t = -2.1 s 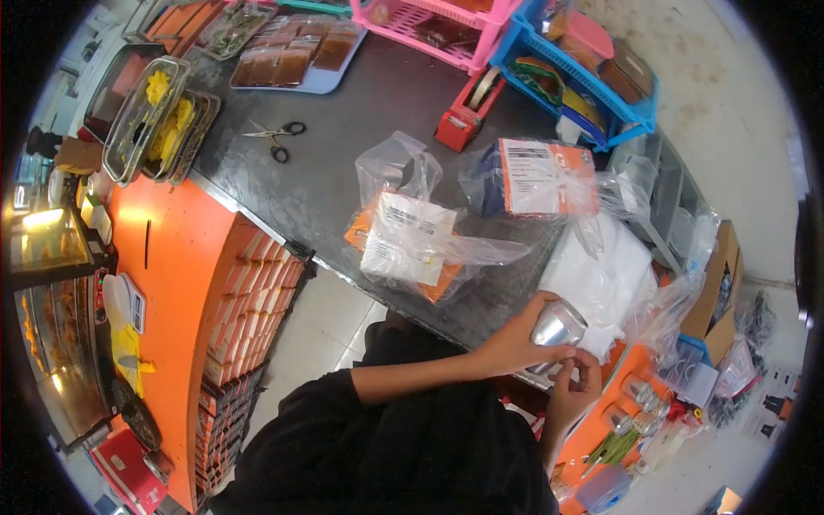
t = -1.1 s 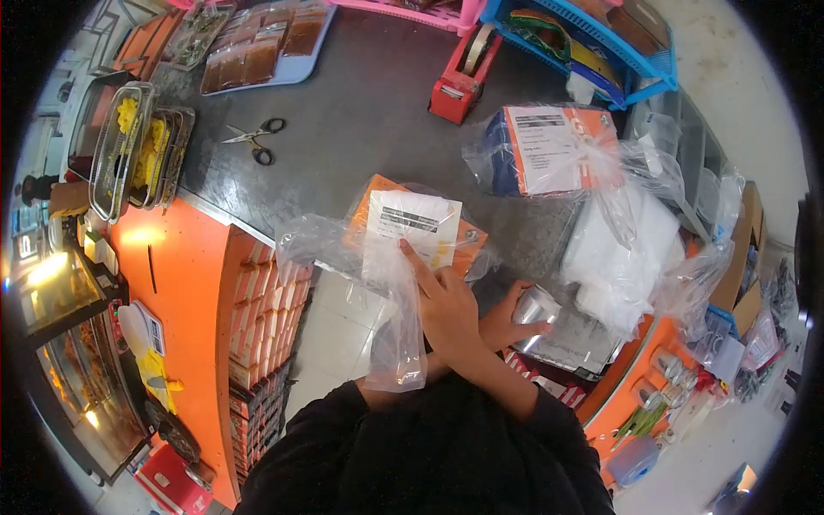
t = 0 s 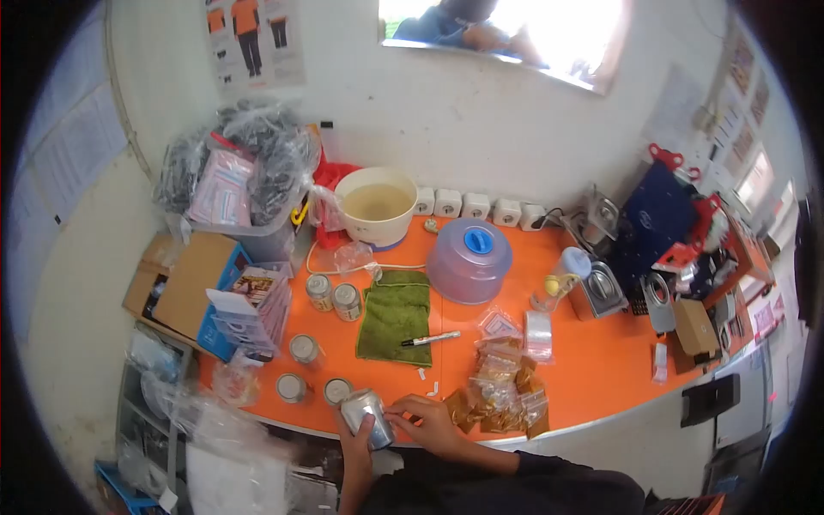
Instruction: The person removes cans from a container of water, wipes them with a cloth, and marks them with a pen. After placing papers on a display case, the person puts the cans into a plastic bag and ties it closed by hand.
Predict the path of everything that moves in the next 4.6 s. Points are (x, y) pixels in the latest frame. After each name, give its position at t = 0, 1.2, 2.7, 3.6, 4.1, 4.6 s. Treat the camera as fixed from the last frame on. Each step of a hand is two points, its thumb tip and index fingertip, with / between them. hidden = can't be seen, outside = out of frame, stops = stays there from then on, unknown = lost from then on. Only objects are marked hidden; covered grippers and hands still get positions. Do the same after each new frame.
silver drink can: (367, 418) (399, 388) (359, 461) (359, 461) hidden hidden
left hand: (367, 410)/(350, 394) (417, 398)/(388, 376) outside outside stops
right hand: (389, 417)/(386, 405) (450, 337)/(450, 336) outside outside outside outside

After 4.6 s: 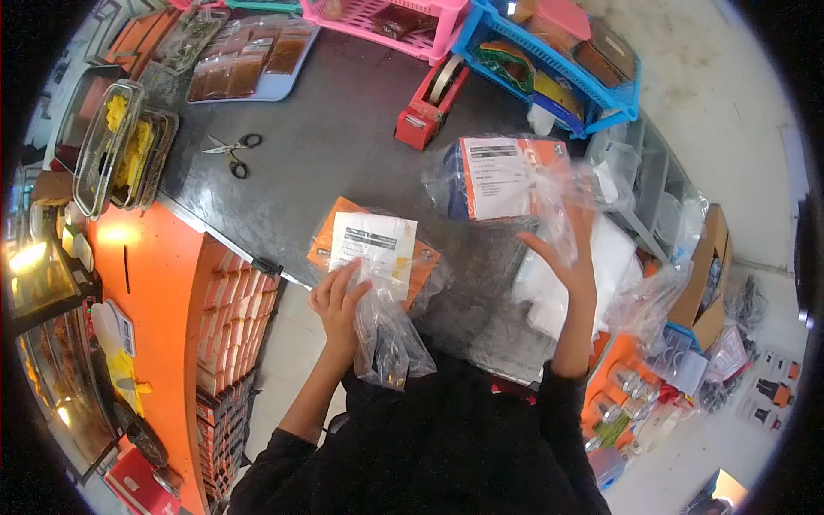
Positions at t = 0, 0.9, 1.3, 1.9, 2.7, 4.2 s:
left hand: (362, 292)/(368, 279) (269, 484)/(253, 483) outside outside unknown
right hand: (528, 231)/(562, 178) (165, 418)/(155, 407) (108, 487)/(106, 484) unknown

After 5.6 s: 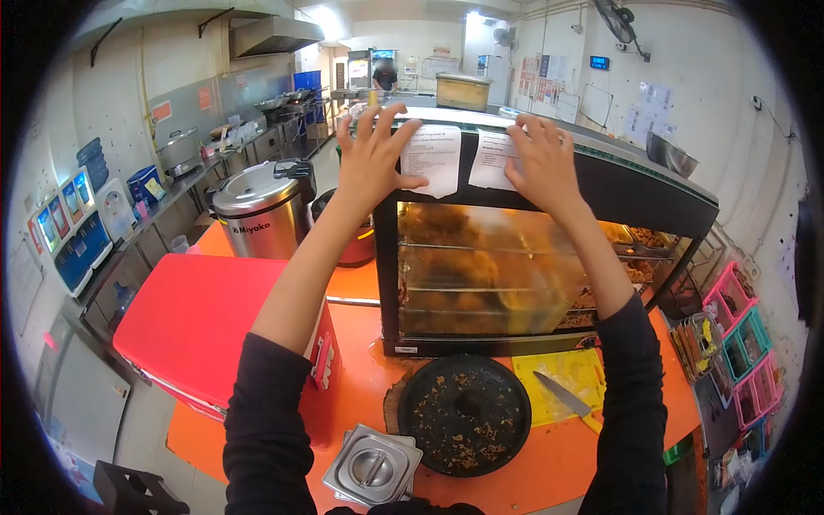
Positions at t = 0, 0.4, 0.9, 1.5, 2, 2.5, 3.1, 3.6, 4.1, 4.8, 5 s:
left hand: (421, 176)/(418, 119) (438, 171)/(446, 120) (422, 173)/(418, 118) (417, 181)/(406, 120) (419, 182)/(406, 121) (416, 183)/(407, 122) (423, 173)/(422, 114) (418, 167)/(428, 122) (476, 178)/(458, 115) unknown
right hand: (509, 156)/(507, 126) (511, 153)/(504, 131) (518, 164)/(510, 129) (504, 160)/(490, 131) (498, 166)/(494, 126) (472, 443)/(468, 425) (513, 489)/(514, 477) outside outside unknown

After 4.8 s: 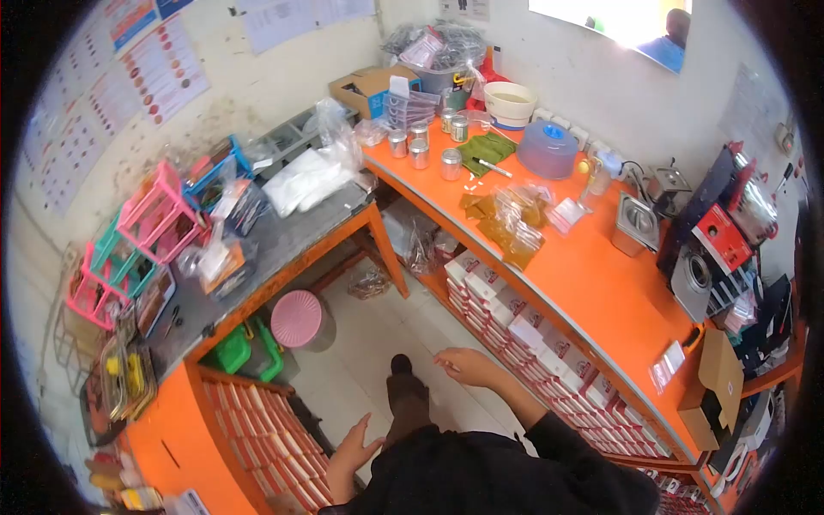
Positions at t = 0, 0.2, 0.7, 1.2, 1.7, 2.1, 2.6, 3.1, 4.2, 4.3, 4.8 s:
silver drink can: (460, 127) (460, 127) (456, 114) (464, 120) (441, 100) (440, 101) (437, 102) (434, 96) (426, 124) (430, 124) (445, 122)
left hand: (385, 436)/(366, 408) (341, 342)/(325, 319) (371, 178)/(367, 166) (405, 111)/(407, 109) (436, 92)/(443, 93) (437, 96)/(443, 89) (433, 93)/(441, 91) (434, 93)/(432, 81) (429, 115)/(428, 114) (433, 115)/(432, 114) (444, 121)/(443, 108)
right hand: (448, 364)/(438, 358) (435, 262)/(427, 255) (439, 123)/(445, 111) (464, 108)/(475, 111) (445, 90)/(453, 85) (441, 91)/(450, 88) (449, 94)/(458, 91) (443, 97)/(446, 92) (435, 113)/(440, 111) (438, 113)/(442, 111) (499, 169)/(502, 165)

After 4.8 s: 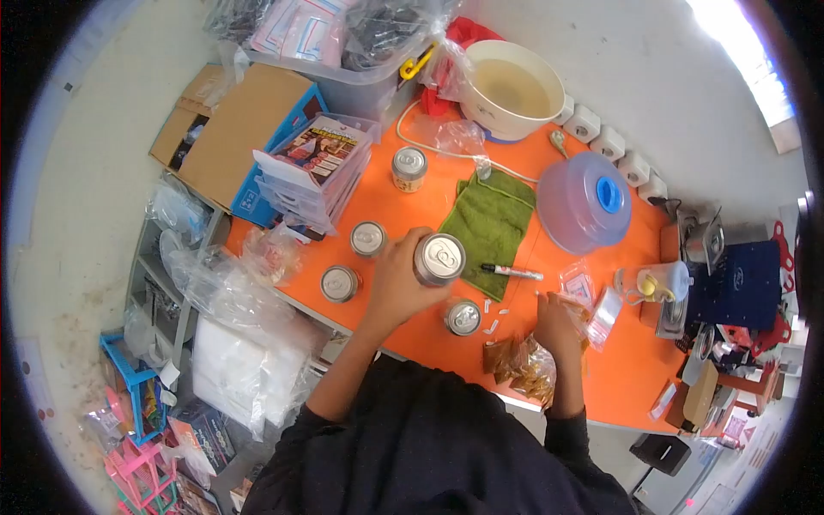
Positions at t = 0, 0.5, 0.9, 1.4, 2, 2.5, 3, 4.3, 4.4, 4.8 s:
silver drink can: (462, 317) (462, 317) (462, 317) (462, 317) (462, 317) hidden hidden (471, 344) (471, 328) (444, 315)
silver drink can: (439, 259) (429, 241) (426, 242) stops
silver drink can: (409, 169) (414, 167) (466, 256) (454, 351) (456, 351) (459, 342) (458, 347) (336, 399) (333, 397) (302, 413)
left hand: (445, 278)/(429, 232) (435, 259)/(422, 214) (420, 228)/(489, 234) (429, 352)/(474, 324) (429, 342)/(478, 331) (455, 353)/(471, 305) (464, 365)/(463, 307) (370, 400)/(327, 375) (364, 399)/(321, 378) (323, 402)/(291, 401)
right hand: (537, 304)/(540, 291) (410, 177)/(415, 141) (503, 284)/(461, 195) (486, 371)/(488, 302) (487, 354)/(487, 310) (499, 352)/(501, 337) (497, 341)/(503, 335) (485, 335)/(458, 321) (483, 321)/(468, 309) (429, 332)/(443, 296)

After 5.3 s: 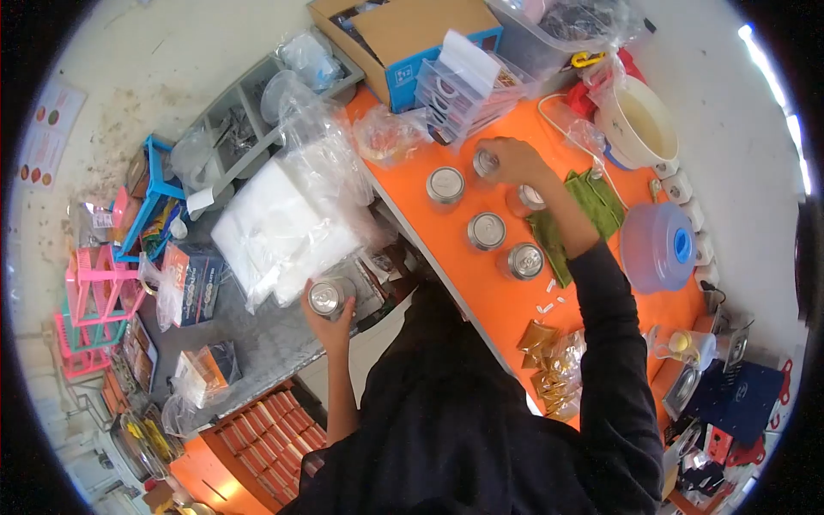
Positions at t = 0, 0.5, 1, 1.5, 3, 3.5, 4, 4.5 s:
silver drink can: (328, 297) (328, 298) (296, 317) (228, 334) (228, 334) (228, 334) (224, 336) (255, 337)
clear plastic bag: (319, 139) (319, 139) (319, 139) (274, 213) (306, 332) (316, 326) (329, 338) (302, 351)
left hand: (352, 296)/(313, 278) (351, 289)/(309, 286) (312, 314)/(280, 303) (237, 333)/(202, 345) (298, 373)/(293, 355) (317, 340)/(315, 332) (311, 330)/(297, 311) (293, 386)/(293, 370)
right hand: (496, 172)/(480, 154) (499, 188)/(484, 153) (414, 193)/(408, 160) (261, 286)/(242, 270) (303, 322)/(312, 306) (323, 310)/(307, 297) (221, 354)/(202, 345) (222, 362)/(207, 335)

